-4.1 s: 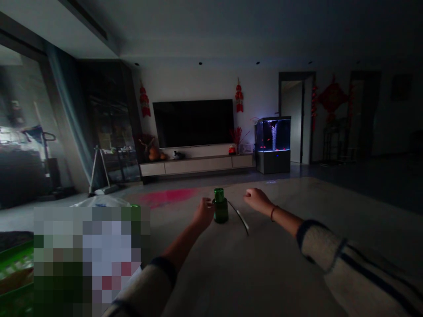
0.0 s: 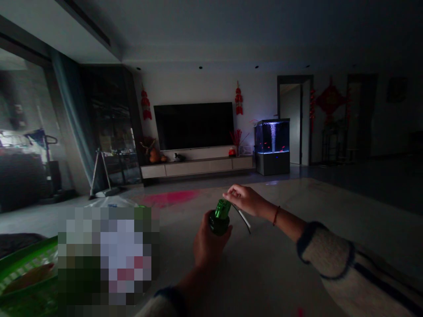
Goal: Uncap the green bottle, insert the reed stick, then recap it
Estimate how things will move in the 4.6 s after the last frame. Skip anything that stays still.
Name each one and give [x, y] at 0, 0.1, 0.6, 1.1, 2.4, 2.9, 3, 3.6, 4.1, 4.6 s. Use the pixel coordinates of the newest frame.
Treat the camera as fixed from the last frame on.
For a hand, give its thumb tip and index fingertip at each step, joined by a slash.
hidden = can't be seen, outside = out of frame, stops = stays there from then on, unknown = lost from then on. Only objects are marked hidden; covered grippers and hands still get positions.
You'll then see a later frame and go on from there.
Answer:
right hand: [223, 196]/[227, 198] [223, 197]/[230, 202] [220, 212]/[227, 207] [228, 219]/[221, 207] [228, 216]/[227, 201] [231, 215]/[228, 205] [233, 217]/[227, 204] [233, 218]/[226, 197] [233, 218]/[225, 202] [235, 213]/[231, 206]

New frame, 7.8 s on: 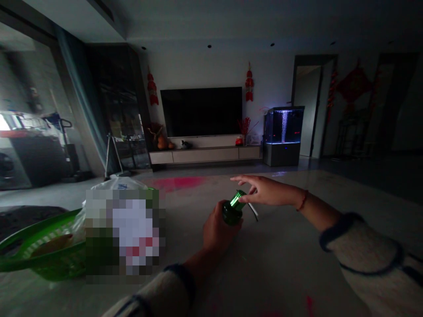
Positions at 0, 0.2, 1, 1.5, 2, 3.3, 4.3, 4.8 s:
green bottle cap: [238, 200] [237, 199] [245, 190] [256, 189] [281, 201] [286, 206] stops
right hand: [241, 202]/[231, 180] [240, 201]/[233, 187] [250, 193]/[242, 185] [261, 197]/[259, 185] [278, 209]/[278, 198] [235, 211]/[233, 202] [232, 217]/[233, 201] [238, 212]/[238, 198]

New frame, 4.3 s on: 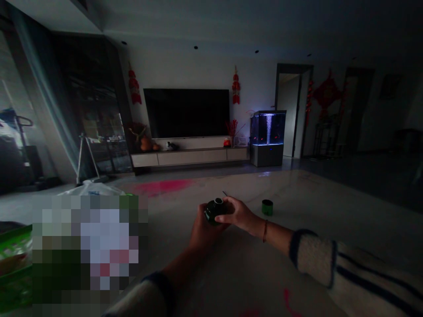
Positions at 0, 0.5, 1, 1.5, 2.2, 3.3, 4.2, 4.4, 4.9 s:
short white wick stick: [233, 207] [233, 207] [233, 207] [233, 207] [237, 205] [230, 178] [216, 191] [215, 195] hidden
left hand: [228, 222]/[214, 208] [220, 231]/[217, 209] [217, 231]/[217, 211] [216, 222]/[216, 208] stops
right hand: [216, 220]/[217, 204] [222, 215]/[223, 200] [227, 232]/[224, 209] [222, 227]/[223, 206] [237, 208]/[240, 208] [232, 170]/[232, 171] [215, 184]/[212, 186] [215, 191]/[213, 190] [214, 193]/[213, 194]

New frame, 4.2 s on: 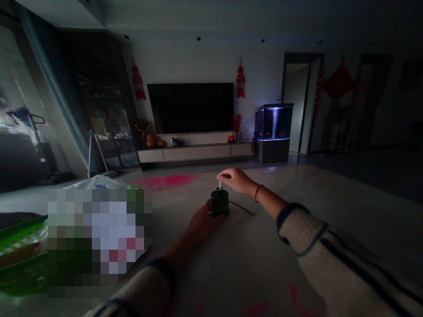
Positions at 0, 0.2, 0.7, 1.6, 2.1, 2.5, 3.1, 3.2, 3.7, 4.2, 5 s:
long black reed stick: [240, 206] [240, 206] [240, 206] [240, 206] [238, 204] [236, 203] [232, 160] [229, 158] [218, 159] [210, 169] [209, 176]
right hand: [218, 179]/[216, 180] [218, 185]/[216, 185] [218, 187]/[217, 189] [223, 183]/[224, 185] [233, 205]/[232, 204] [232, 203]/[233, 203] [232, 155]/[233, 152] [228, 157]/[231, 152] [219, 171]/[219, 164] [218, 183]/[213, 177] [222, 185]/[221, 187]

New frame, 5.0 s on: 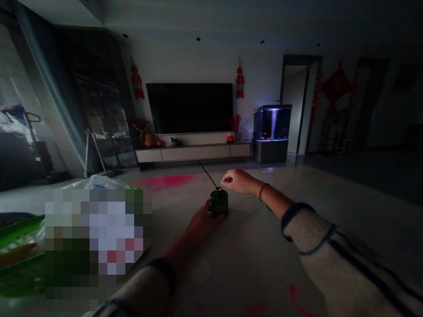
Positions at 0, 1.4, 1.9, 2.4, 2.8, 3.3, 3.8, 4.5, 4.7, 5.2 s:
green glass bottle: [219, 203] [220, 204] [220, 204] [220, 204] [219, 205] [220, 206] [221, 204] [220, 200] [220, 198] [219, 194]
long black reed stick: [210, 176] [214, 175] [213, 174] [214, 174] [214, 176] [213, 176] [214, 176] [214, 172] [215, 172] [215, 168]
left hand: [223, 216]/[215, 198] [223, 217]/[216, 199] [223, 217]/[216, 199] [223, 218]/[215, 199] [214, 218]/[216, 201] [209, 217]/[212, 215] stops
right hand: [222, 185]/[222, 187] [221, 188]/[218, 182] [220, 190]/[216, 184] [224, 195]/[222, 188] [220, 210]/[216, 193] [217, 216]/[217, 197] [218, 221]/[217, 202] [215, 214]/[219, 198] [215, 212]/[219, 197] [214, 206]/[219, 193]

